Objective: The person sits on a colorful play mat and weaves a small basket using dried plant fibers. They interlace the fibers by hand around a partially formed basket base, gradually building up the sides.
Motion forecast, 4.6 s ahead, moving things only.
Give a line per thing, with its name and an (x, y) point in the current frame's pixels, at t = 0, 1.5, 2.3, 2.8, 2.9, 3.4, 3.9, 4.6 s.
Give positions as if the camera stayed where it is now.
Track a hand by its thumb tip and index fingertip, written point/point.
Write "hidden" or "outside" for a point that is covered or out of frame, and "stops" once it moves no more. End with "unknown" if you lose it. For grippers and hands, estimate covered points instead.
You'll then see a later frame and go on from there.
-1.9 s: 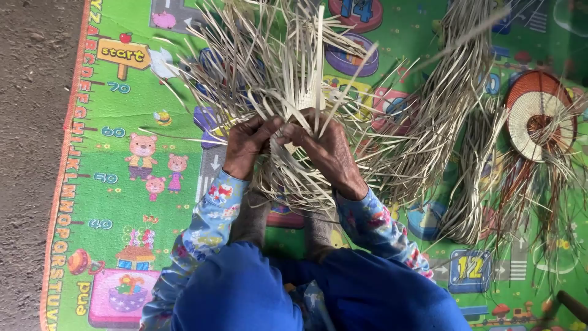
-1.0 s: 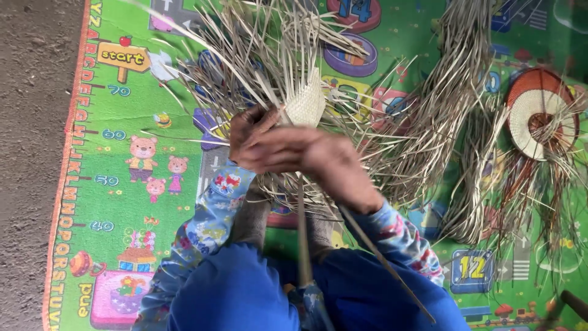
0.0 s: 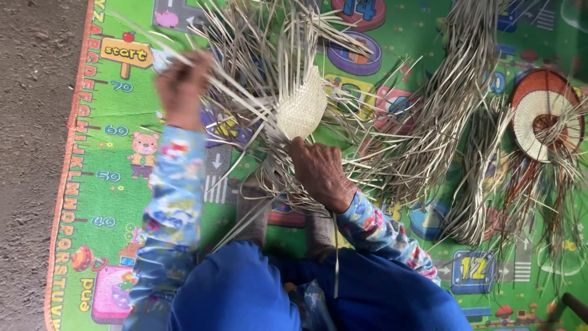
partly woven straw basket: (298, 107) (265, 78) (267, 64) (272, 66) (277, 75) (288, 88) (283, 75) (287, 77)
long bundle of dried fibers: (448, 97) (448, 97) (448, 97) (460, 103) (458, 97) stops
left hand: (209, 51)/(210, 55) (211, 66)/(216, 64) (237, 98)/(238, 115) (240, 96)/(237, 90) (250, 101)/(246, 95) (274, 119)/(271, 118) (263, 108)/(251, 105) (274, 108)/(252, 84)
right hand: (293, 153)/(300, 159) (248, 179)/(270, 135) (333, 111)/(358, 69) (370, 175)/(378, 157) (386, 181)/(392, 164) (370, 212)/(379, 190) (271, 105)/(253, 92) (184, 153)/(156, 126)

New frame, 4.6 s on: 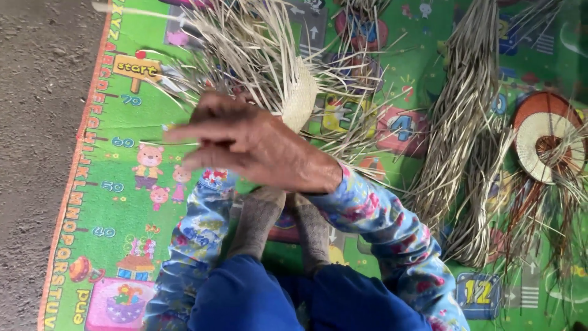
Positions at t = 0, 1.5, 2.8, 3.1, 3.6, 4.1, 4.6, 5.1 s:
left hand: (278, 125)/(258, 102) (262, 144)/(263, 146) (268, 143)/(271, 144) (266, 143)/(264, 136) (266, 145)/(267, 143) (261, 142)/(268, 143) (265, 144)/(262, 139) (273, 146)/(271, 141)
right hand: (190, 165)/(166, 139) (285, 139)/(286, 137) (262, 134)/(261, 136) (262, 134)/(263, 141) (262, 138)/(258, 142) (258, 131)/(253, 133) (262, 124)/(260, 123) (260, 133)/(261, 128)

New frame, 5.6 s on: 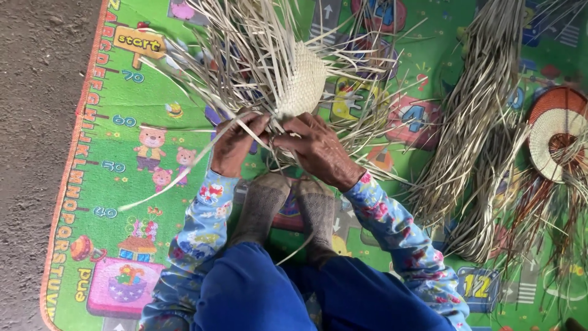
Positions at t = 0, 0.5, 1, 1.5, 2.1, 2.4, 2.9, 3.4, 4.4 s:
left hand: (266, 115)/(266, 120) (283, 131)/(278, 127) (269, 120)/(264, 122) (268, 121)/(265, 123) (276, 119)/(272, 120) (273, 122)/(273, 133) (262, 115)/(268, 127) (271, 138)/(265, 129) (280, 119)/(260, 104)
right hand: (283, 144)/(271, 143) (258, 95)/(243, 89) (273, 110)/(272, 107) (275, 108)/(268, 107) (272, 111)/(269, 108) (272, 109)/(270, 109) (263, 161)/(261, 154) (284, 135)/(280, 119) (273, 127)/(268, 116)

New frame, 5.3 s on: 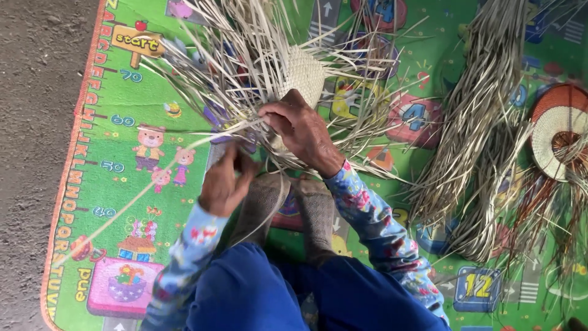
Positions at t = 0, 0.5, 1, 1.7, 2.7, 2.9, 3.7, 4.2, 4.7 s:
left hand: (261, 162)/(246, 153) (257, 125)/(254, 137) (258, 133)/(263, 140) (264, 134)/(264, 135) (272, 135)/(276, 132) (270, 136)/(278, 135) (271, 139)/(272, 139) (269, 136)/(271, 136) (267, 131)/(268, 129)
right hand: (266, 118)/(261, 114) (272, 120)/(265, 117) (300, 138)/(299, 140) (305, 153)/(300, 134) (267, 126)/(274, 124) (270, 126)/(272, 124) (268, 128)/(274, 131) (269, 119)/(266, 128) (267, 118)/(270, 118)

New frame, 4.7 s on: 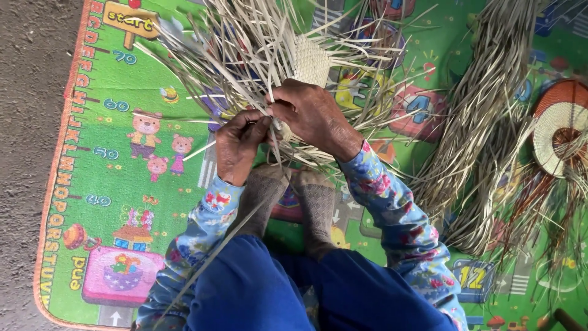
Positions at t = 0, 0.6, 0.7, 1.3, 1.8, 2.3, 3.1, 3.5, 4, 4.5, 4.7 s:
partly woven straw basket: (301, 72) (302, 74) (303, 74) (303, 68) (302, 72) (299, 78) (295, 85) (295, 84) (300, 79) (310, 66) (305, 62)
left hand: (268, 119)/(270, 118) (272, 123)/(273, 125) (264, 119)/(269, 123) (275, 121)/(275, 131) (264, 120)/(267, 121) (261, 114)/(263, 113) (255, 109)/(249, 126) (263, 110)/(258, 126) (274, 108)/(268, 122) (291, 113)/(282, 119) (279, 110)/(272, 125)
right hand: (270, 105)/(273, 106) (266, 110)/(267, 111) (266, 114)/(270, 118) (263, 101)/(258, 93) (266, 107)/(264, 102) (254, 144)/(256, 132) (446, 56)/(375, 39) (309, 61)/(382, 24) (253, 150)/(282, 137) (279, 145)/(286, 134) (287, 138)/(291, 123)

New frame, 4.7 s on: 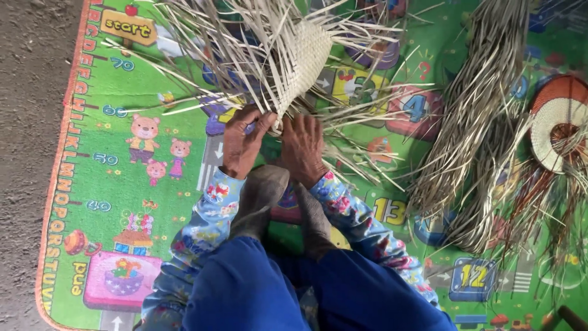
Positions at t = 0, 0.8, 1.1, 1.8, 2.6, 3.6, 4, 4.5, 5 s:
left hand: (275, 112)/(268, 127) (281, 111)/(269, 109) (290, 115)/(266, 109) (266, 104)/(261, 101) (271, 96)/(262, 100) (263, 149)/(261, 146) (259, 102)/(254, 111) (264, 113)/(269, 115) (273, 113)/(273, 117)
right hand: (284, 140)/(288, 125) (304, 110)/(310, 88) (303, 116)/(308, 90) (272, 109)/(254, 90) (269, 92)/(267, 92) (268, 90)/(268, 85) (290, 89)/(292, 91) (280, 116)/(266, 109) (316, 67)/(315, 24)

